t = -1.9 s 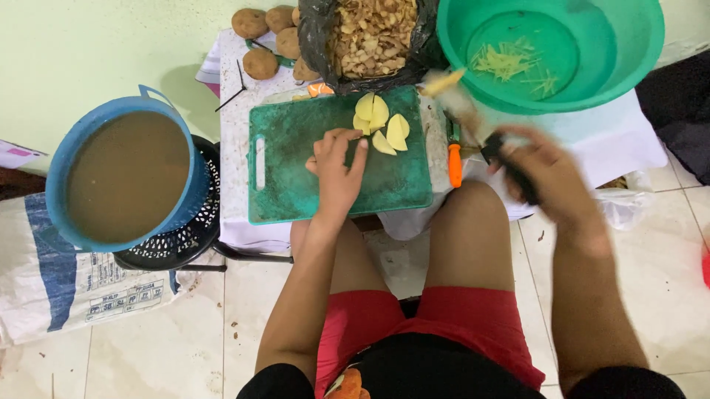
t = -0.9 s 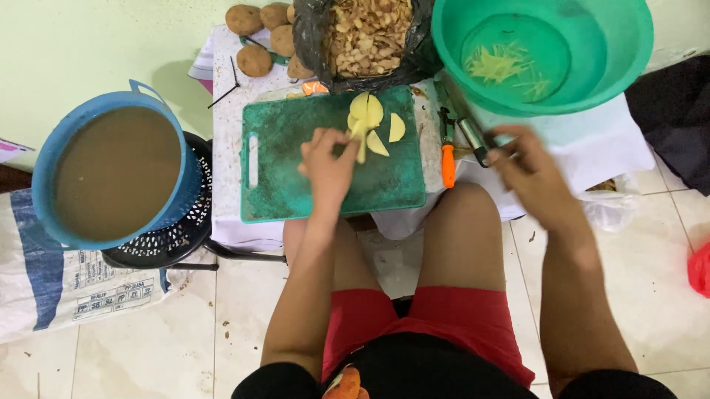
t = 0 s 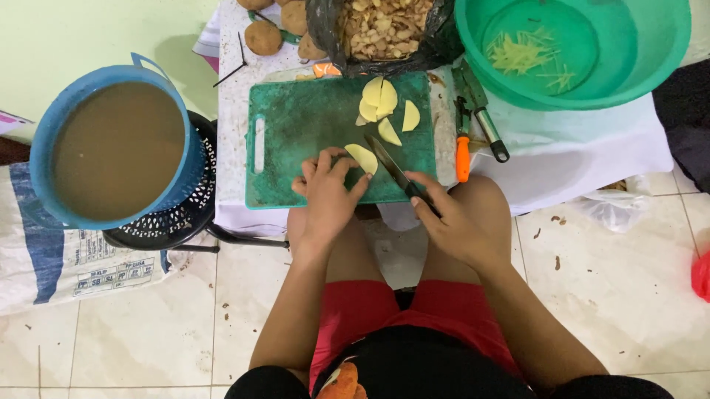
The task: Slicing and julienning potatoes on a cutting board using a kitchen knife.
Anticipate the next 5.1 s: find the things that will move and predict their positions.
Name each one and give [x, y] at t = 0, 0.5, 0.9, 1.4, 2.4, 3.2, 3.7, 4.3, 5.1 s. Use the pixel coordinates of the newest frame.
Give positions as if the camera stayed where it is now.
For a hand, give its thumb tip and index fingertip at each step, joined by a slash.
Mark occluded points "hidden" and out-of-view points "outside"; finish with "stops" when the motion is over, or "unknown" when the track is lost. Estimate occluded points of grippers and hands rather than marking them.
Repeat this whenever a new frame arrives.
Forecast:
black-handled kitchen knife: [402, 178] [400, 185] [392, 184] [386, 172] [394, 182] [395, 185] [382, 171] [396, 186] [390, 187]
left hand: [369, 176]/[358, 169] [367, 172]/[365, 160] [374, 170]/[375, 167] [376, 167]/[376, 166] [375, 168]/[374, 167] [374, 163]/[373, 165] [373, 166]/[373, 165] [373, 161]/[372, 163] [374, 159]/[373, 161]
right hand: [418, 200]/[407, 174] [413, 209]/[403, 178] [406, 213]/[396, 179] [397, 201]/[387, 169] [406, 209]/[395, 177] [408, 210]/[397, 179] [398, 204]/[388, 174] [407, 211]/[396, 181] [403, 221]/[393, 187]

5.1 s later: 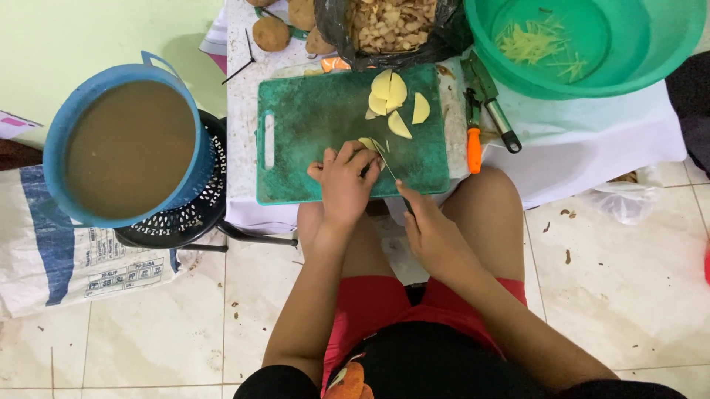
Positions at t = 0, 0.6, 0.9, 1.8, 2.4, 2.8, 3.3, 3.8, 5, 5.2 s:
black-handled kitchen knife: [397, 183] [400, 182] [394, 174] [398, 180] [391, 172] [401, 187] [398, 181] [386, 166] [384, 166] [392, 175]
right hand: [411, 216]/[400, 182] [409, 209]/[401, 177] [404, 208]/[397, 176] [409, 210]/[400, 179] [402, 203]/[395, 169] [415, 221]/[404, 188] [407, 209]/[399, 177] [396, 196]/[388, 166] [395, 195]/[386, 166] [405, 209]/[396, 179]

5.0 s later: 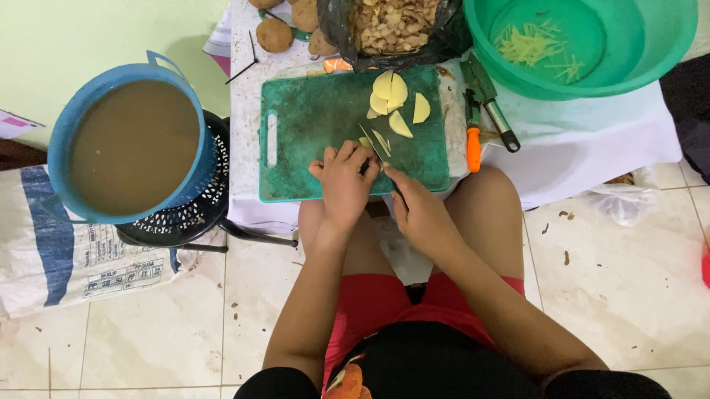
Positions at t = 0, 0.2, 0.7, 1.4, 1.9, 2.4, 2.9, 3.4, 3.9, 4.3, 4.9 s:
black-handled kitchen knife: [384, 165] [392, 175] [394, 177] [397, 182] [394, 176] [384, 166] [395, 177] [383, 164] [398, 177] [392, 179] [392, 181]
right hand: [395, 194]/[385, 166] [405, 208]/[396, 178] [404, 204]/[394, 174] [407, 214]/[398, 182] [402, 204]/[394, 172] [394, 194]/[384, 165] [406, 205]/[397, 174] [398, 198]/[389, 166] [409, 206]/[401, 176] [402, 207]/[395, 176] [405, 213]/[396, 182]

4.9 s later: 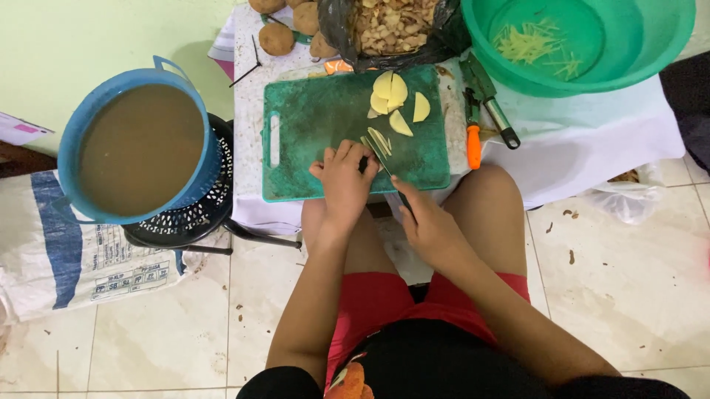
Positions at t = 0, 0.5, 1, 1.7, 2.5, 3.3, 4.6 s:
black-handled kitchen knife: [392, 178] [391, 177] [379, 161] [393, 178] [399, 181] [382, 164] [395, 183]
right hand: [405, 210]/[395, 179] [402, 207]/[396, 175] [391, 191]/[382, 160] [403, 206]/[396, 176] [413, 216]/[405, 185] [394, 194]/[386, 167] [410, 217]/[401, 188]

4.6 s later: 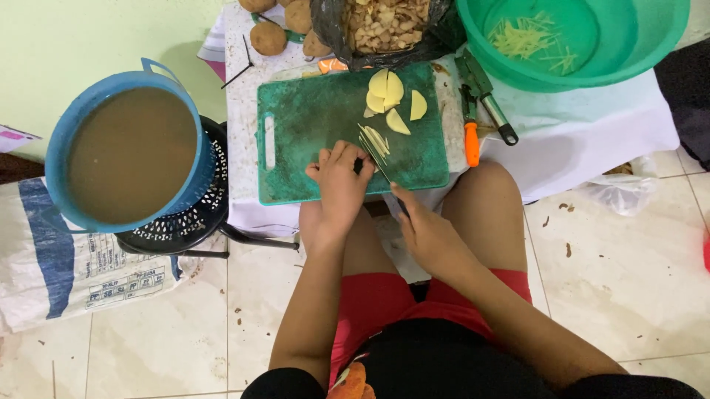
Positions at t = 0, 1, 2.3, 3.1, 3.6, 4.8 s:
black-handled kitchen knife: [390, 183] [375, 165] [388, 184] [379, 171] [392, 186] [391, 186]
right hand: [407, 217]/[397, 187] [387, 195]/[379, 170] [403, 219]/[394, 188] [395, 204]/[385, 175] [412, 218]/[401, 189] [410, 219]/[399, 190]

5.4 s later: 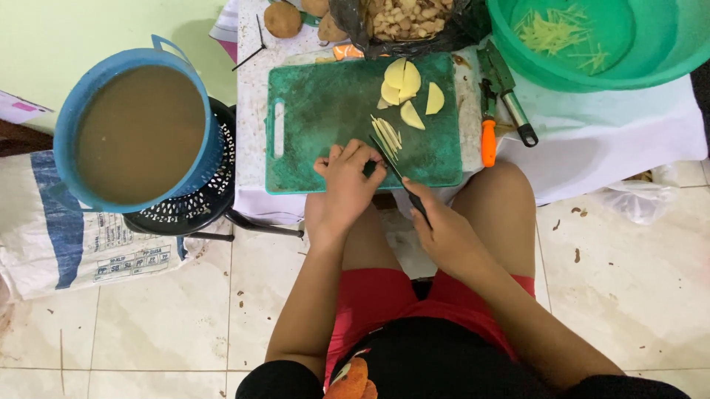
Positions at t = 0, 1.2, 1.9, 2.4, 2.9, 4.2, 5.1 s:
black-handled kitchen knife: [401, 180] [416, 175] [428, 183] [474, 204] [474, 164] [483, 128] [645, 49]
half-moon potato slice: [385, 137] [385, 139] [389, 140] [390, 139] [389, 140] [425, 100] [558, 40]
left hand: [381, 161]/[378, 165] [382, 155]/[382, 157] [409, 187]/[414, 159] [406, 183]/[405, 153] [390, 167]/[382, 151] [389, 160]/[383, 161] [387, 168]/[384, 158]
right hand: [419, 213]/[410, 183] [432, 206]/[418, 177] [445, 207]/[428, 186] [492, 239]/[474, 211] [500, 172]/[484, 161] [511, 136]/[495, 122] [658, 66]/[664, 39]

